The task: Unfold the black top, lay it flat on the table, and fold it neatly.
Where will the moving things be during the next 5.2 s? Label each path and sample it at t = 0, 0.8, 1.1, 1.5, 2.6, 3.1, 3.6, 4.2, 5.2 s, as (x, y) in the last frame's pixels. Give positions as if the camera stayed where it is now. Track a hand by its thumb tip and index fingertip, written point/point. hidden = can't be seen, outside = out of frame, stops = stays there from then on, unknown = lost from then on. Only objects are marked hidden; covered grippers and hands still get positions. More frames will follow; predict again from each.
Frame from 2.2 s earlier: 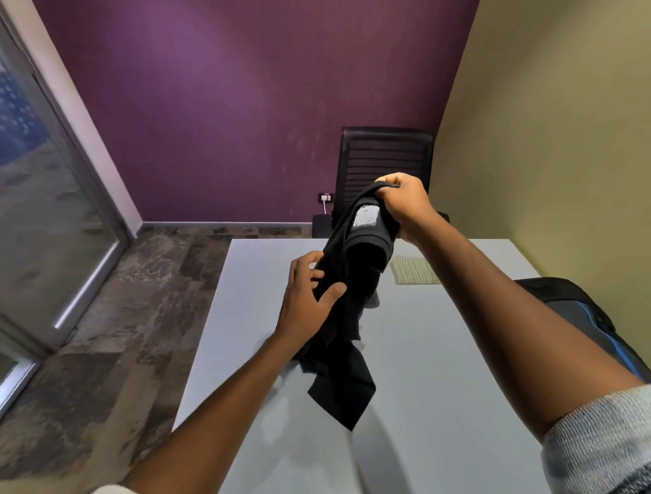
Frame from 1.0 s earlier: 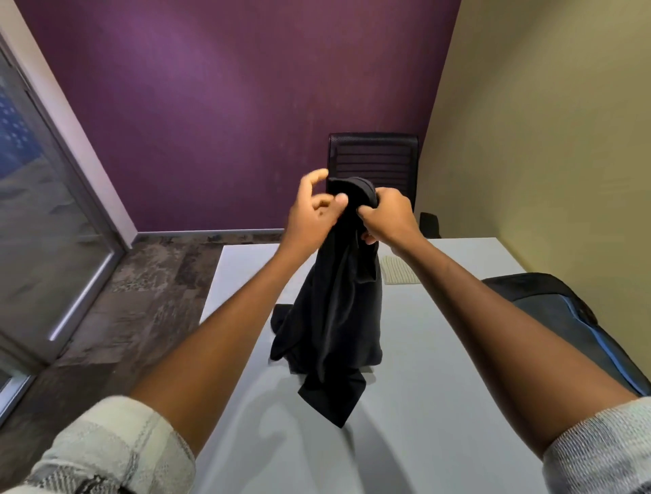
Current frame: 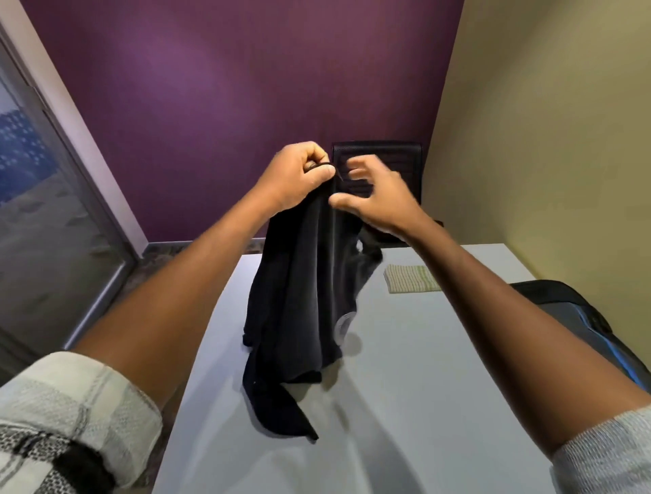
black long-sleeved top: (303, 285) (310, 272) (329, 262) (334, 255) (335, 310) (352, 294) (341, 289) (316, 289) (303, 318)
left hand: (330, 171)/(325, 172) (273, 201)/(267, 201) (249, 217)/(258, 215) (202, 187)/(216, 181) (320, 152)/(334, 163) (345, 330)/(338, 301) (290, 274)/(282, 277) (292, 227)/(289, 224) (300, 211)/(307, 206)
right hand: (330, 203)/(347, 172) (349, 161)/(368, 165) (371, 135)/(398, 141) (409, 141)/(423, 148) (347, 203)/(335, 199) (359, 173)/(357, 181) (427, 165)/(420, 169) (456, 238)/(450, 231) (335, 284)/(341, 281)

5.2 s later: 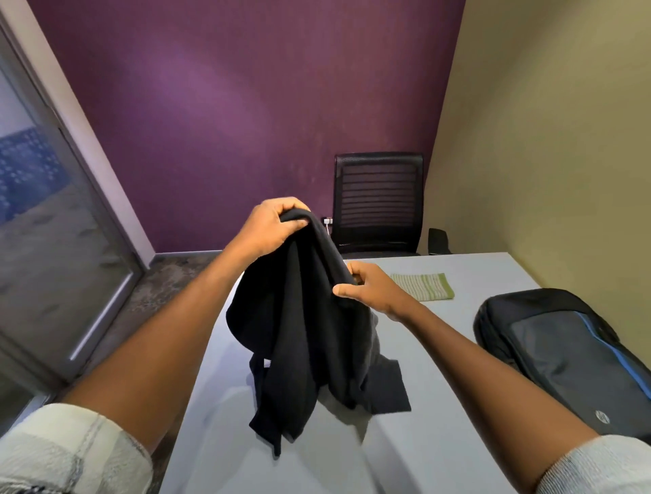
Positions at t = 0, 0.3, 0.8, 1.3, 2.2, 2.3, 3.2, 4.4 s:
black long-sleeved top: (305, 326) (314, 305) (327, 302) (322, 301) (301, 324) (304, 326) (320, 299) (320, 331)
left hand: (302, 222)/(309, 217) (284, 219)/(285, 215) (252, 257)/(246, 249) (241, 243)/(227, 230) (190, 233)/(199, 227) (188, 237)/(198, 230) (248, 215)/(258, 212) (222, 389)/(235, 370)
right hand: (337, 292)/(343, 290) (388, 245)/(393, 240) (421, 208)/(416, 206) (421, 219)/(428, 217) (402, 283)/(409, 283) (401, 284)/(406, 288) (392, 211)/(385, 210) (426, 366)/(416, 360)

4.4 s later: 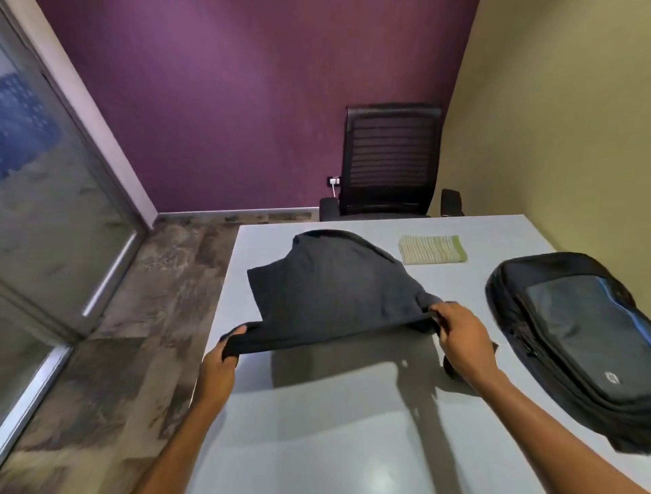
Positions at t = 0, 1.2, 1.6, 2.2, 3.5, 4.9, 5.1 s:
black long-sleeved top: (336, 293) (353, 357) (350, 353) (347, 346) (326, 317) (331, 328) (328, 324)
left hand: (237, 349)/(249, 331) (283, 413)/(263, 386) (296, 367)/(282, 348) (305, 340)/(278, 323) (300, 239)/(303, 239) (270, 295)/(257, 287) (259, 289)/(249, 282)
right hand: (444, 329)/(434, 324) (442, 425)/(450, 403) (413, 360)/(418, 350) (389, 341)/(409, 321) (341, 256)/(334, 259) (368, 287)/(380, 280) (366, 267)/(374, 266)

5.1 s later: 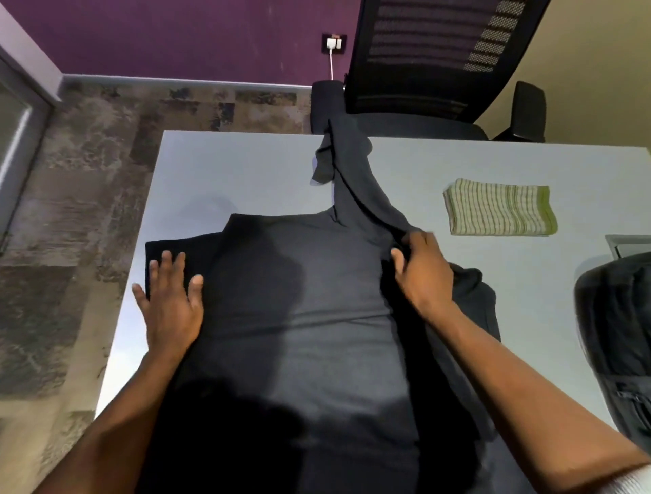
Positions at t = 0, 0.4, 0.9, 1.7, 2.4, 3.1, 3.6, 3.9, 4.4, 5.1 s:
black long-sleeved top: (320, 351) (325, 339) (317, 333) (326, 356) (342, 410) (337, 470) (346, 493) outside (344, 490) outside
left hand: (196, 276)/(180, 258) (212, 257)/(196, 239) (192, 249)/(186, 232) (216, 386)/(178, 361) outside/(157, 493) outside outside outside outside outside
right hand: (396, 248)/(408, 245) (423, 197)/(427, 198) (358, 229)/(366, 203) (397, 358)/(420, 324) outside/(475, 453) outside outside outside outside outside

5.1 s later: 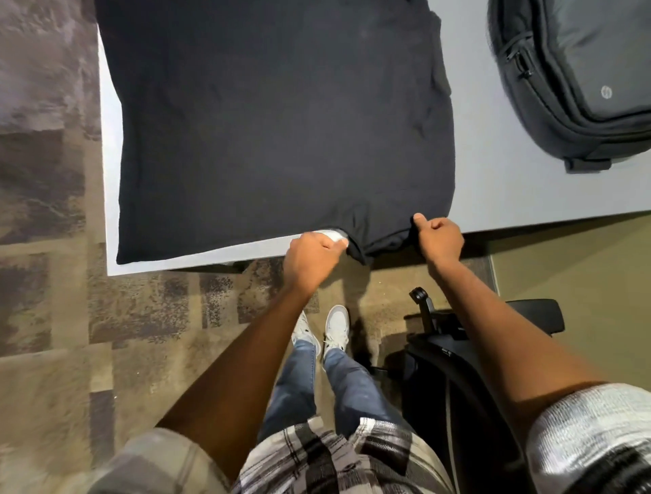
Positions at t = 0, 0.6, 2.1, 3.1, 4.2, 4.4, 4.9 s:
black long-sleeved top: (285, 107) (296, 106) (286, 109) (282, 106) (278, 68) (281, 64) (285, 62)
left hand: (345, 240)/(329, 261) (346, 252)/(336, 260) (259, 187)/(231, 163) (249, 110)/(224, 87) outside outside outside
right hand: (418, 216)/(424, 234) (439, 233)/(443, 234) (410, 151)/(440, 135) (362, 105)/(381, 84) outside outside outside

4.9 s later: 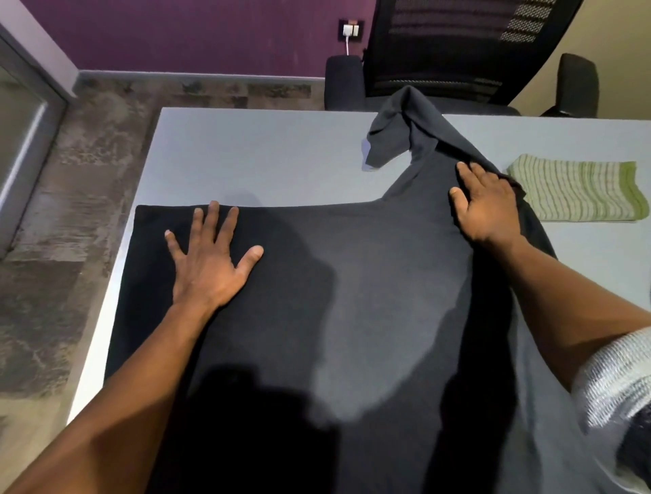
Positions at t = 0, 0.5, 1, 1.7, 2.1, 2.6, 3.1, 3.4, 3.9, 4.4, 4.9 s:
black long-sleeved top: (351, 336) (360, 350) (364, 403) (360, 473) outside outside outside outside outside (377, 399) (375, 358)
left hand: (256, 245)/(229, 209) (245, 322)/(218, 284) (190, 452)/(168, 396) outside outside outside outside outside outside (108, 418)/(107, 411) (151, 375)/(128, 348)
right hand: (456, 188)/(464, 165) (427, 274)/(454, 244) (396, 409)/(423, 360) outside outside outside outside outside outside (521, 411)/(548, 425) (470, 359)/(478, 331)

